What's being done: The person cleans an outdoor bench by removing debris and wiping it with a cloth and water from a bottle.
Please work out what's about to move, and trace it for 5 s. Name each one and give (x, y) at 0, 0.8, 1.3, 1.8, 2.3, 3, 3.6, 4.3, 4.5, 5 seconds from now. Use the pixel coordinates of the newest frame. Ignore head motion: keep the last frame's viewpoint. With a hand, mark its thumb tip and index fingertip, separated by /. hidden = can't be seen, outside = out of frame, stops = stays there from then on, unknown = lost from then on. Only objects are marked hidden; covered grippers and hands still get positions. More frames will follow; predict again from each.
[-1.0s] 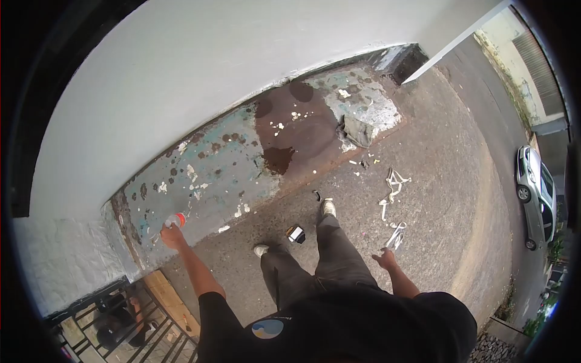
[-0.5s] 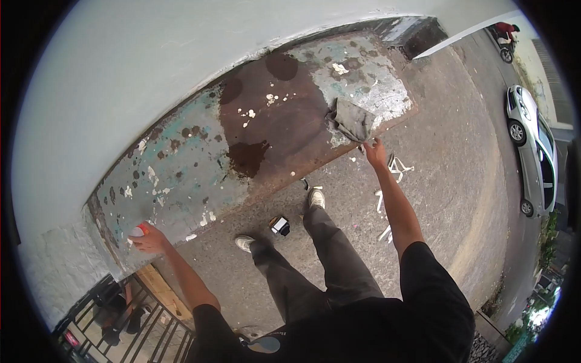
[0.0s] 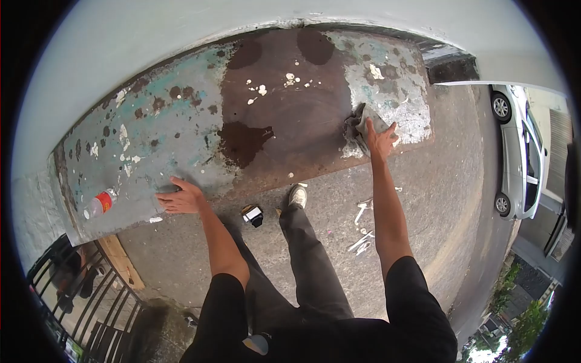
grey cleaning cloth: (368, 127) (360, 88) (327, 44) (297, 41) (299, 55) (315, 39) (309, 38) (222, 54) (229, 46) (237, 51)
right hand: (368, 120)/(396, 124) (360, 83)/(376, 78) (331, 46)/(337, 38) (301, 38)/(307, 32) (316, 44)/(316, 41) (321, 43)/(319, 33) (313, 38)/(312, 30) (230, 54)/(223, 46) (234, 50)/(226, 42) (239, 50)/(231, 41)

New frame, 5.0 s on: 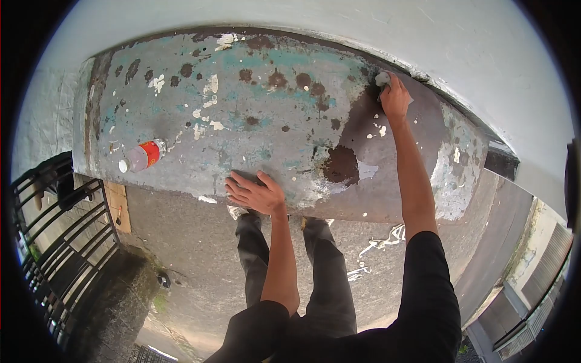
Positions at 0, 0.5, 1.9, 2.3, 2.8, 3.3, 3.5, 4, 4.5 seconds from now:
grey cleaning cloth: (387, 84) (397, 132) (346, 188) (331, 196) (322, 194) (351, 174) (371, 173) (348, 188) (340, 161)
right hand: (386, 82)/(384, 70) (413, 126)/(406, 121) (342, 205)/(348, 187) (338, 208)/(329, 198) (330, 205)/(319, 195) (363, 185)/(357, 173) (372, 188)/(369, 174) (358, 200)/(351, 190) (349, 175)/(343, 162)

